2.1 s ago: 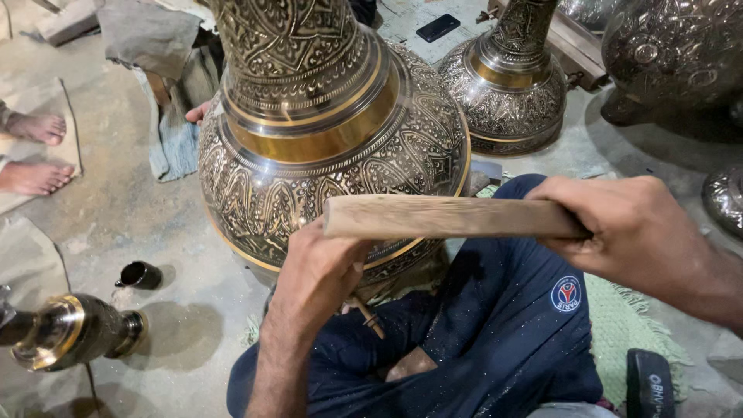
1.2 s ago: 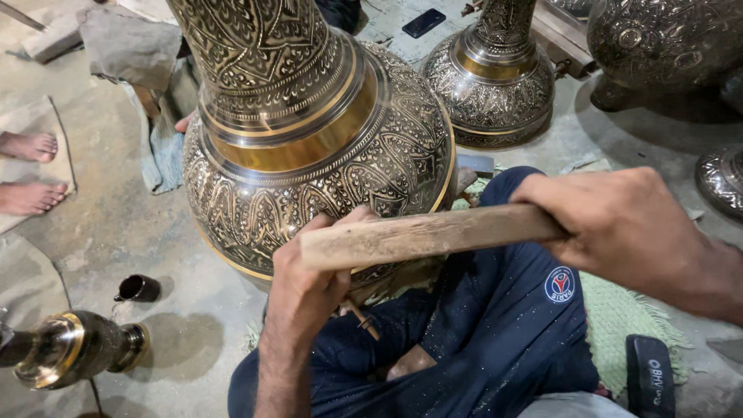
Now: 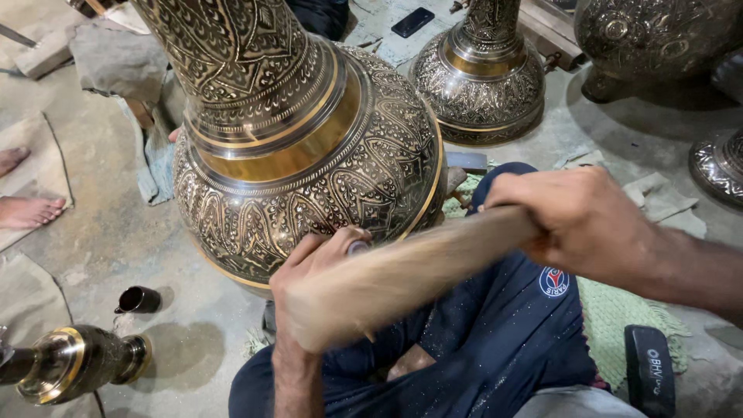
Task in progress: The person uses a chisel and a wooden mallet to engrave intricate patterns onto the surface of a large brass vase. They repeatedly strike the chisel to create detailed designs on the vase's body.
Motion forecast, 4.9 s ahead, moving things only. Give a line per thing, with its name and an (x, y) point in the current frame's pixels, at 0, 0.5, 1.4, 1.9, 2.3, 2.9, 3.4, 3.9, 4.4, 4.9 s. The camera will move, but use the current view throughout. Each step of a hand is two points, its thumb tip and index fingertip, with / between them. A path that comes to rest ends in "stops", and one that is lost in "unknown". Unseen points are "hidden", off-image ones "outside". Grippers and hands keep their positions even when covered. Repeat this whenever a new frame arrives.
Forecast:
wooden mallet stick: (416, 273) (424, 243) (536, 181) (487, 197) (517, 206) (569, 217) (473, 239) (573, 195) (474, 206) (504, 224)
small metal chisel: (356, 247) (366, 241) (387, 227) (393, 228) (402, 230) (408, 241) (394, 237) (380, 234) (384, 237) (388, 240)
left hand: (375, 278)/(362, 244) (348, 259)/(351, 238) (346, 251)/(373, 206) (360, 240)/(385, 211) (361, 236)/(389, 209) (358, 256)/(395, 218) (374, 257)/(401, 222) (334, 261)/(368, 217) (347, 261)/(363, 219) (335, 261)/(370, 216)
right hand: (517, 236)/(499, 216) (519, 231)/(509, 207) (561, 252)/(560, 212) (524, 236)/(521, 192) (516, 238)/(510, 208) (509, 219)/(522, 218) (500, 237)/(495, 225) (522, 240)/(529, 224) (524, 228)/(518, 196) (519, 233)/(510, 205)

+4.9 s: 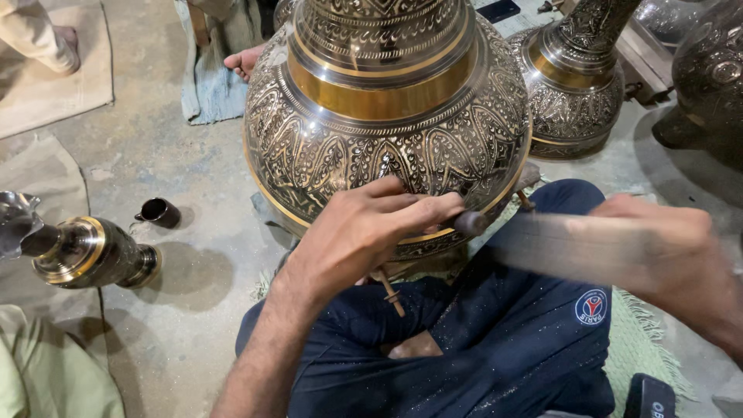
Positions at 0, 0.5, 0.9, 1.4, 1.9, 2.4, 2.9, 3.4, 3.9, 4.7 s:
wooden mallet stick: (569, 246) (603, 255) (677, 300) (545, 240) (527, 257) (532, 225) (638, 159) (595, 131) (620, 136) (612, 182)
small metal chisel: (464, 223) (459, 227) (453, 226) (447, 231) (425, 234) (403, 237) (179, 396) (229, 323) (240, 269) (358, 178)
left hand: (398, 227)/(458, 193) (409, 235)/(454, 195) (396, 231)/(445, 199) (404, 241)/(448, 202) (400, 257)/(447, 208) (385, 238)/(412, 214) (186, 345)/(170, 349) (243, 324)/(219, 305) (260, 266)/(233, 254) (380, 204)/(361, 154)
right hand: (582, 259)/(583, 230) (589, 255)/(588, 226) (568, 233)/(587, 224) (592, 246)/(595, 217) (571, 245)/(589, 230) (584, 231)/(584, 207) (580, 195)/(585, 200) (568, 188)/(563, 187) (588, 190)/(595, 170) (588, 246)/(579, 216)

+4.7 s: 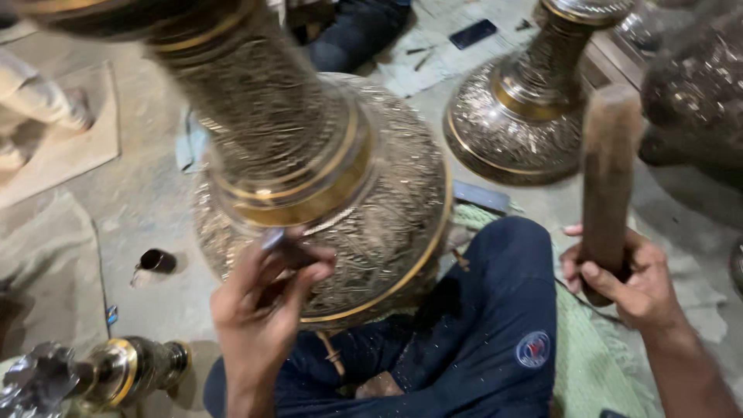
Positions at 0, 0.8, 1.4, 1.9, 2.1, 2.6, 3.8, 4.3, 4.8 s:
wooden mallet stick: (608, 192) (519, 195) (494, 170) (473, 183) (468, 178) (466, 194) (458, 198) (476, 174) (484, 171)
small metal chisel: (290, 247) (435, 183) (433, 196) (433, 191) (434, 192) (431, 199) (441, 207) stops
left hand: (317, 267)/(289, 225) (414, 201)/(434, 163) (421, 211)/(431, 174) (426, 209)/(426, 170) (425, 209)/(428, 171) (433, 211)/(433, 173) (413, 227)/(442, 190) stops
right hand: (584, 267)/(574, 232) (542, 267)/(546, 241) (557, 234)/(556, 219) (540, 238)/(545, 218) (540, 240)/(544, 218) (546, 248)/(540, 225) (514, 259)/(520, 244) (509, 264)/(516, 242) (530, 252)/(527, 234)

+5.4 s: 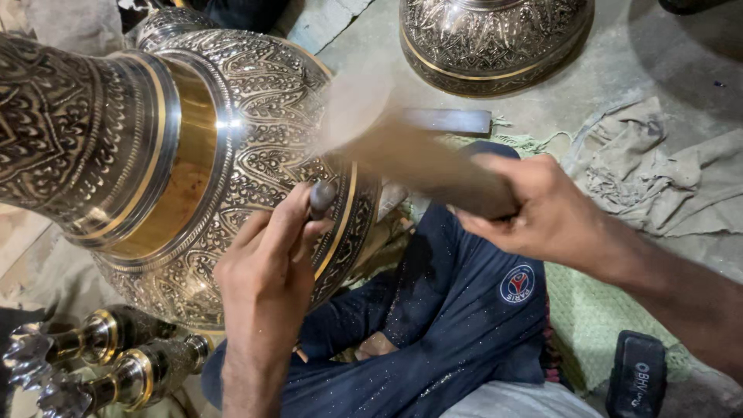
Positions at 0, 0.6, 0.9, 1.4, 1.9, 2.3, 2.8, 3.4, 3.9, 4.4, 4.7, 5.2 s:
wooden mallet stick: (416, 157) (395, 196) (398, 207) (381, 225) (400, 208) (454, 180) (327, 269) (230, 415) outside (223, 396) outside outside
small metal chisel: (319, 200) (323, 221) (311, 234) (289, 258) (265, 285) (227, 324) (231, 323) (235, 322) (245, 321) (261, 309) (257, 321) (272, 316)
left hand: (317, 223)/(308, 204) (299, 240)/(312, 213) (315, 239)/(311, 213) (314, 248)/(312, 222) (279, 273)/(257, 256) (247, 296)/(201, 318) (267, 287)/(224, 307) (242, 330)/(230, 304) (245, 319)/(233, 295) (247, 299)/(249, 268) (278, 311)/(266, 288) (294, 301)/(279, 278)
right hand: (463, 221)/(456, 193) (468, 224)/(472, 215) (468, 224)/(473, 209) (478, 227)/(473, 218) (478, 226)/(477, 205) (453, 238)/(461, 216) (483, 237)/(427, 188) (355, 280)/(351, 250) (278, 303)/(284, 279) (256, 302)/(252, 286) (331, 288)/(340, 279) (289, 314)/(316, 290)

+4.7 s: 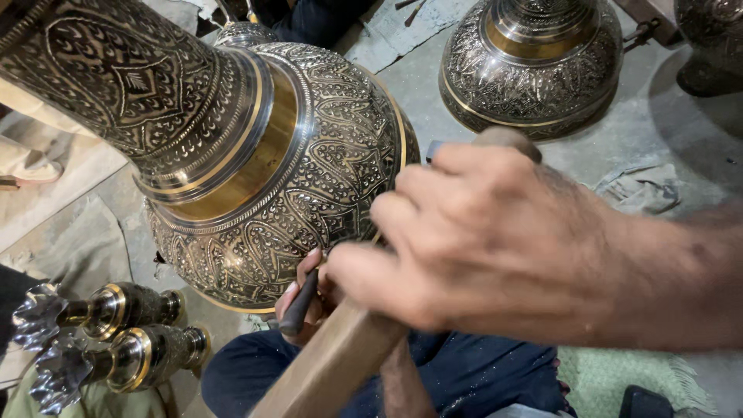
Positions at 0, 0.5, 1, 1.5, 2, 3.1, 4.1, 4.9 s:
wooden mallet stick: (342, 354) (335, 351) (345, 328) (310, 315) (332, 303) (375, 332) (394, 322) (374, 278)
small metal chisel: (302, 301) (312, 301) (313, 293) (310, 274) (304, 273) (305, 293) (320, 289) (338, 218)
left hand: (323, 294)/(312, 272) (336, 289)/(322, 267) (318, 282)/(324, 265) (337, 259)/(298, 264) (327, 273)/(290, 268) (330, 282)/(310, 272) (347, 270)/(319, 270) (305, 268)/(278, 278)
right hand: (424, 254)/(439, 244) (391, 267)/(422, 248) (382, 250)/(420, 233) (432, 258)/(439, 230) (430, 237)/(443, 211) (442, 254)/(460, 239) (448, 234)/(471, 229) (492, 204)/(503, 197)

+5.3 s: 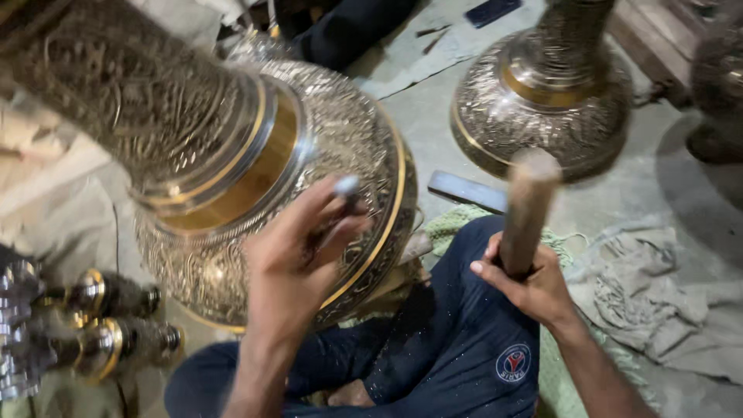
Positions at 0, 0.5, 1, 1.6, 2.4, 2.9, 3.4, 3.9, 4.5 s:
wooden mallet stick: (526, 215) (518, 182) (479, 190) (476, 179) (508, 158) (451, 199) (438, 218) (500, 228) (455, 332)
small metal chisel: (339, 200) (394, 188) (388, 199) (389, 196) (397, 207) (393, 214) (353, 255) (315, 296) (318, 297)
left hand: (353, 224)/(342, 177) (380, 215)/(384, 166) (372, 218)/(378, 176) (371, 223)/(379, 175) (383, 232)/(379, 190) (378, 237)/(381, 200) (372, 243)/(378, 204) (340, 271)/(300, 280) (340, 272)/(308, 289)
right hand: (475, 266)/(485, 255) (529, 259)/(533, 207) (542, 229)/(540, 165) (534, 233)/(540, 165) (524, 246)/(525, 186) (514, 245)/(520, 183) (516, 249)/(513, 192) (476, 293)/(488, 275) (541, 303)/(521, 245)

